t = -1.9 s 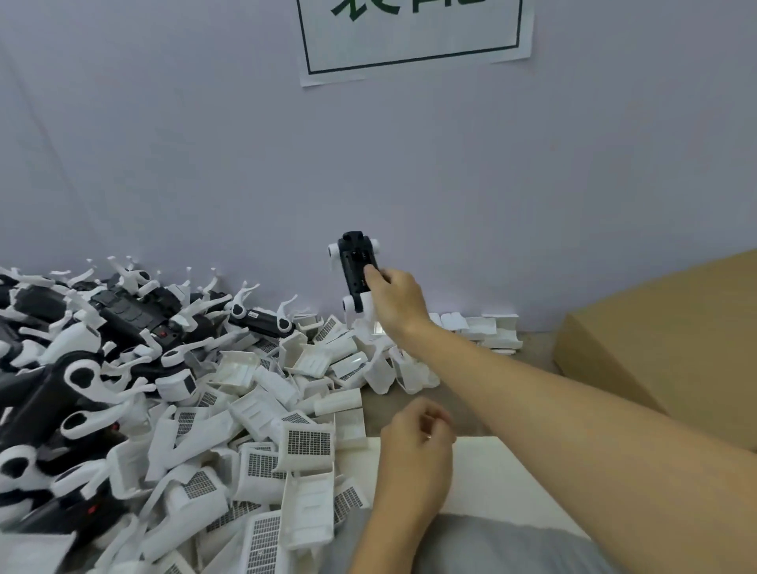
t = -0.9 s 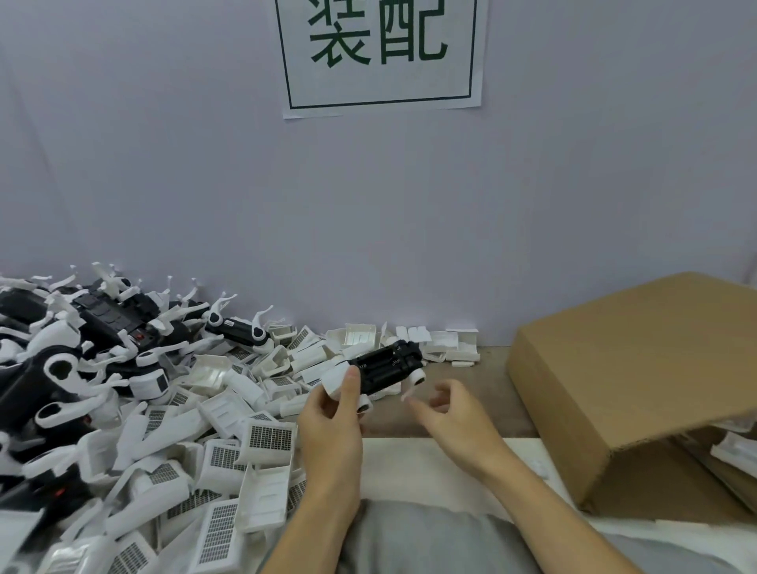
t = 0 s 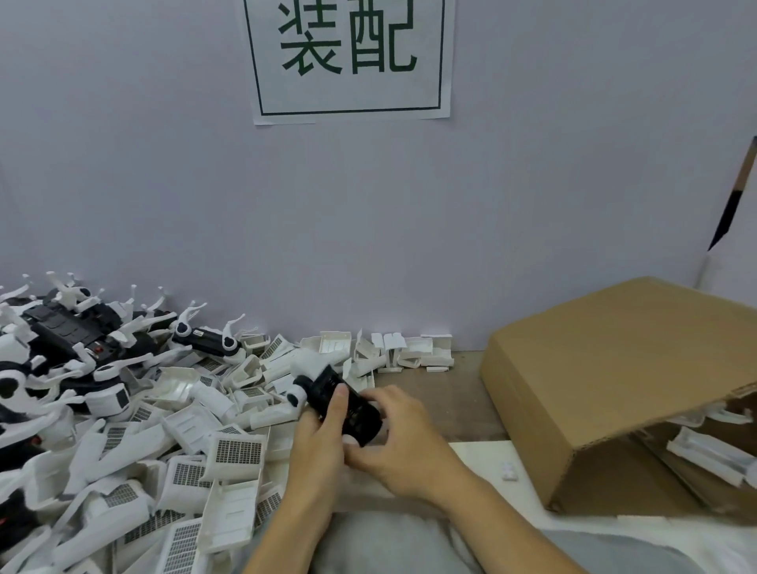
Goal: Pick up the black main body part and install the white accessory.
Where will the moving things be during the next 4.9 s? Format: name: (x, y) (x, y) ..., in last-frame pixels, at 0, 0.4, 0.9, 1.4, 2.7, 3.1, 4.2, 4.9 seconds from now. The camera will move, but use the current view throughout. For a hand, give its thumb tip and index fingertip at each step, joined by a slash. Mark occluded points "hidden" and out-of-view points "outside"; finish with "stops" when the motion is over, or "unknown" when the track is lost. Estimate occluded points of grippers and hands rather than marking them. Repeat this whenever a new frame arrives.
black toy body with white legs: (341, 404) (346, 390) (385, 407) (390, 402) (333, 398) (340, 406) stops
left hand: (337, 383)/(350, 389) (349, 391)/(356, 383) (381, 430)/(398, 406) (392, 418)/(393, 401) (315, 390)/(343, 385) (339, 399)/(358, 398) (342, 401)/(349, 396) (342, 401)/(351, 397)
right hand: (337, 442)/(349, 408) (339, 436)/(355, 397) (358, 402)/(381, 367) (375, 376)/(385, 375) (346, 407)/(337, 430) (353, 410)/(349, 412) (355, 427)/(345, 410) (360, 429)/(346, 412)

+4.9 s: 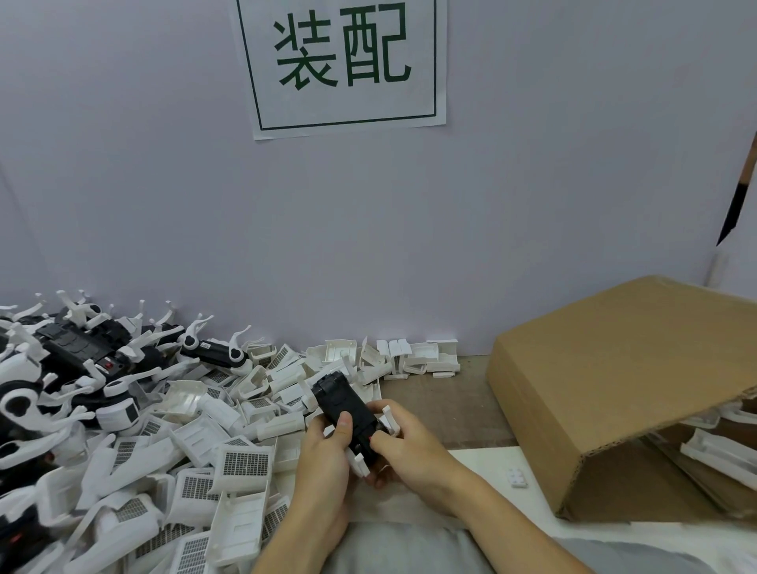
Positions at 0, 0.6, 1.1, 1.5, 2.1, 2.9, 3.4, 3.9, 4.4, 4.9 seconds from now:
black toy body with white legs: (348, 413) (348, 414) (348, 414) (347, 414) (294, 420) (302, 405) (318, 410) (349, 412) (360, 418) (363, 425)
white grille cover: hidden hidden hidden hidden hidden (374, 408) (414, 406) (400, 428) (372, 407) (364, 420)
left hand: (348, 411)/(356, 406) (350, 414)/(358, 409) (349, 414)/(357, 408) (348, 412)/(355, 407) (290, 406)/(300, 394) (298, 400)/(303, 404) (357, 399)/(344, 405) (351, 409)/(347, 393) (358, 399)/(376, 390) (353, 398)/(372, 391)
right hand: (365, 438)/(352, 421) (367, 442)/(349, 421) (367, 442)/(349, 423) (366, 437)/(351, 422) (385, 428)/(362, 411) (378, 413)/(365, 395) (405, 407)/(396, 411) (385, 445)/(379, 371) (351, 402)/(358, 381) (373, 395)/(350, 412)

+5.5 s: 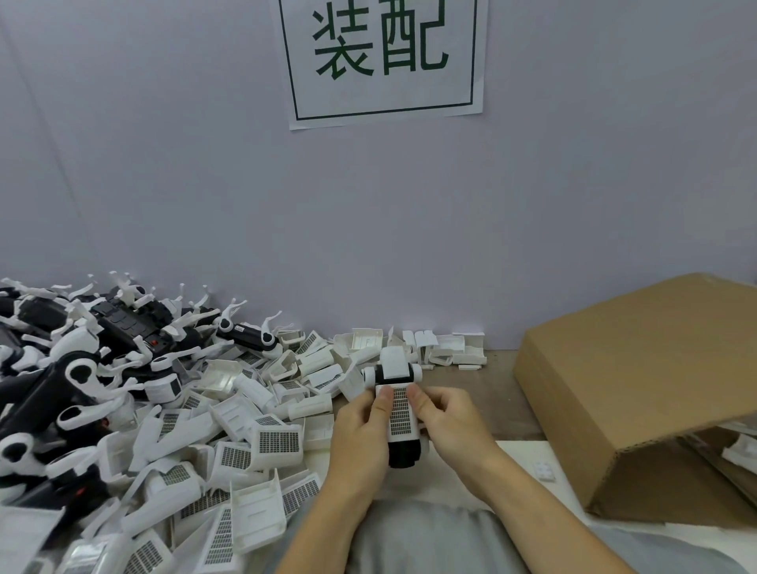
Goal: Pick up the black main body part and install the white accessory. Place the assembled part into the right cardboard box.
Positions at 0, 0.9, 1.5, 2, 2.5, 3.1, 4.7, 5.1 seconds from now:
black toy body with white legs: (399, 413) (394, 405) (382, 389) (414, 381) (419, 382) (387, 399) hidden hidden
white grille cover: (400, 412) (392, 396) (380, 381) (424, 367) (410, 381) (393, 399) hidden hidden
black toy body with white legs: (125, 324) (125, 324) (125, 324) (125, 324) (125, 324) (125, 324) (125, 324) (204, 313)
left hand: (385, 383)/(407, 396) (386, 391)/(408, 392) (358, 373)/(391, 373) (358, 383)/(368, 384) (349, 387)/(368, 385) (341, 379)/(361, 381) (371, 422)/(388, 422) unknown
right hand: (404, 382)/(387, 399) (399, 391)/(382, 398) (375, 408)/(389, 370) (433, 378)/(429, 409) (433, 379)/(412, 395) (422, 413)/(391, 380) (273, 392)/(274, 390) unknown

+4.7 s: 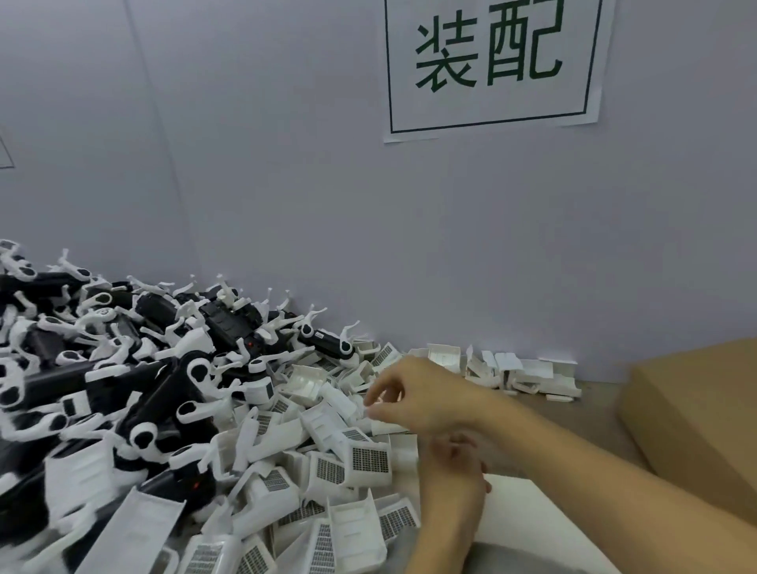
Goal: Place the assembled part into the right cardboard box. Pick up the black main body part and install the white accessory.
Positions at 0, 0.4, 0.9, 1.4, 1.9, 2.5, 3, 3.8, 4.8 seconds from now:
black toy body with white legs: (229, 325) (300, 321) (393, 314) (466, 420) (477, 416) (512, 407) (512, 393) (541, 420) (478, 409)

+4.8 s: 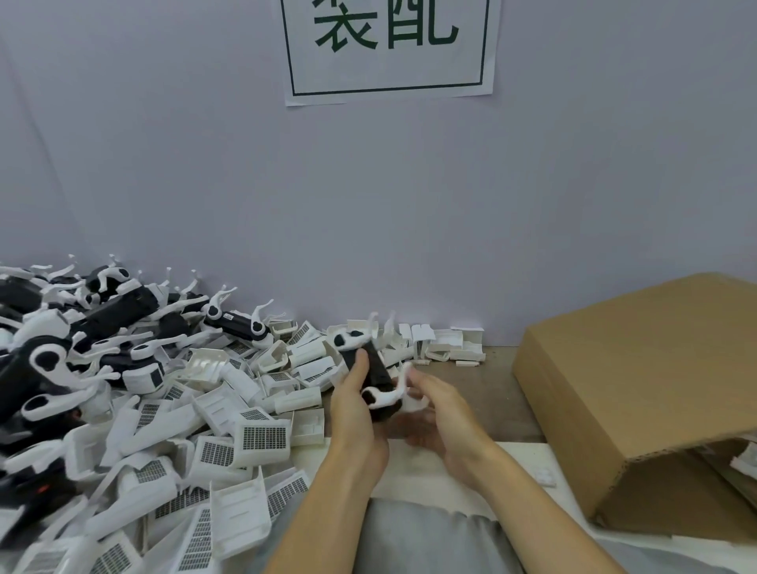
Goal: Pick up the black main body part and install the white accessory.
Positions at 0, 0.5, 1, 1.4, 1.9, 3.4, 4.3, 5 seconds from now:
black toy body with white legs: (374, 376) (382, 369) (383, 369) (383, 369) (386, 364) (404, 375) (400, 370) (416, 380)
white grille cover: hidden hidden hidden hidden hidden (437, 364) (405, 371) (416, 380)
left hand: (370, 350)/(391, 357) (367, 361)/(392, 362) (366, 363)/(389, 364) (366, 365)/(389, 368) (367, 359)/(388, 364) (409, 357)/(415, 351) (401, 363)/(407, 350) (413, 355)/(431, 359)
right hand: (401, 373)/(388, 391) (396, 390)/(380, 396) (395, 396)/(385, 403) (395, 397)/(387, 407) (397, 392)/(391, 405) (420, 370)/(422, 356) (404, 377)/(394, 373) (426, 353)/(407, 367)

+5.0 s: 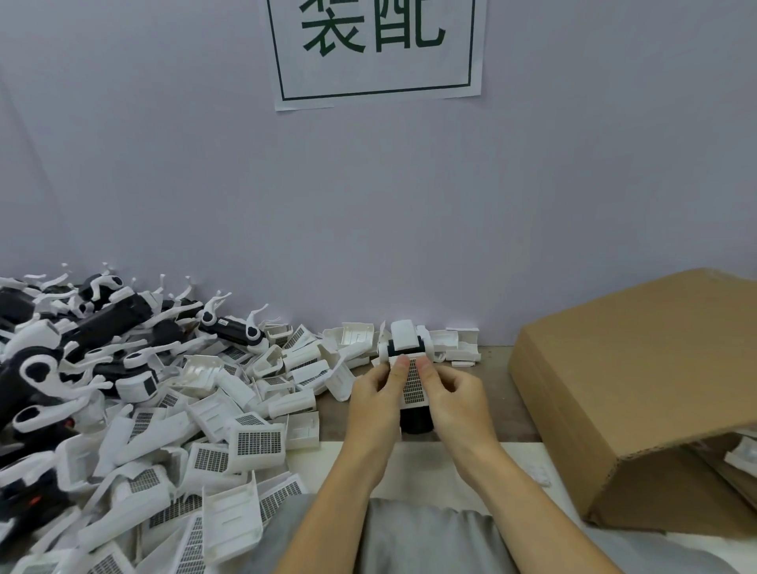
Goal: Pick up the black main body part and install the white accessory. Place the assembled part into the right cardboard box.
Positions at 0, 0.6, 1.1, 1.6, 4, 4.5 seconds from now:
black toy body with white legs: (410, 382) (412, 374) (398, 366) (444, 368) hidden hidden
white grille cover: (410, 382) (412, 369) (397, 359) hidden hidden hidden
left hand: (407, 357)/(425, 361) (424, 377)/(426, 367) (386, 350)/(407, 354) (353, 361)/(371, 365) (381, 397)/(396, 392) unknown
right hand: (419, 355)/(401, 369) (422, 356)/(400, 375) (388, 379)/(394, 355) (467, 367)/(440, 376) (338, 338)/(324, 344) (238, 353)/(244, 358)

